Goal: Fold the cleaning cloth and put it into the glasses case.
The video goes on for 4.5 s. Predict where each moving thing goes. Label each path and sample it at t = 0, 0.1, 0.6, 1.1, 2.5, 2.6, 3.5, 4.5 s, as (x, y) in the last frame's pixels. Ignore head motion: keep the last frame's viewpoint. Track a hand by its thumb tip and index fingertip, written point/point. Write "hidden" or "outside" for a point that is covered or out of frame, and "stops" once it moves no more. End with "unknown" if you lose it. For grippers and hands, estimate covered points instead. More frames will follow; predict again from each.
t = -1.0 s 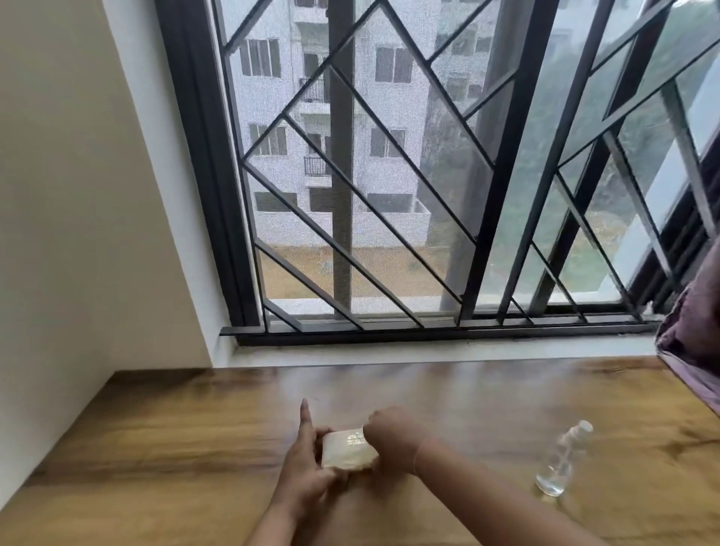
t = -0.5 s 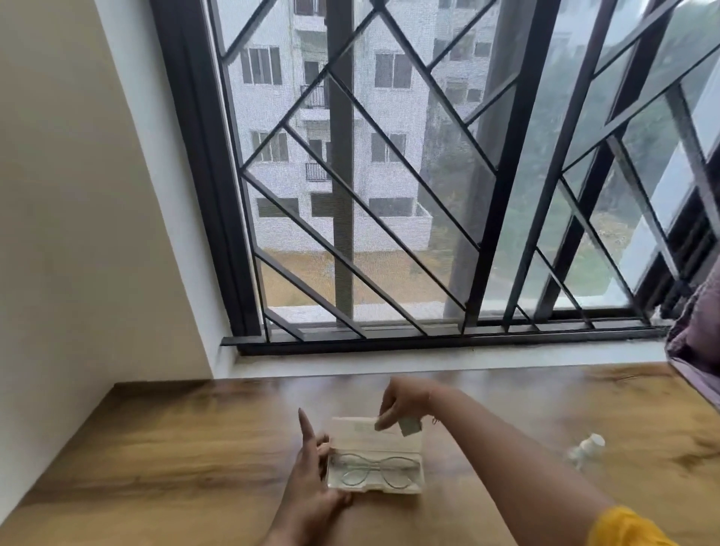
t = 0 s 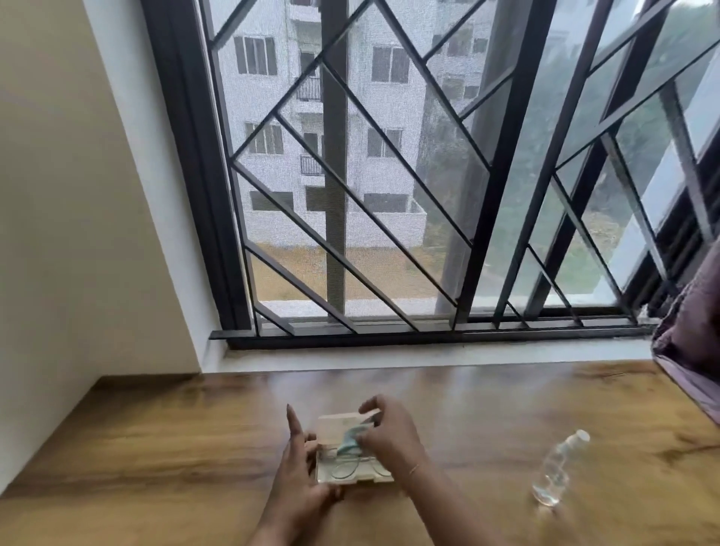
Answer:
translucent cream glasses case: (356, 453) (358, 450) (359, 449) (360, 451) (367, 458) (367, 458) (251, 435) (234, 435)
left hand: (350, 484)/(286, 404) (350, 487)/(287, 405) (347, 486)/(289, 404) (342, 488)/(291, 406) (339, 479)/(320, 458) (339, 477)/(321, 457) (263, 489)/(228, 462) (257, 455)/(217, 451)
right hand: (359, 441)/(359, 418) (358, 439)/(356, 422) (386, 448)/(378, 438) (381, 436)/(377, 408) (396, 457)/(400, 464) (394, 458)/(401, 464) (257, 414)/(272, 397) (496, 418)/(568, 403)

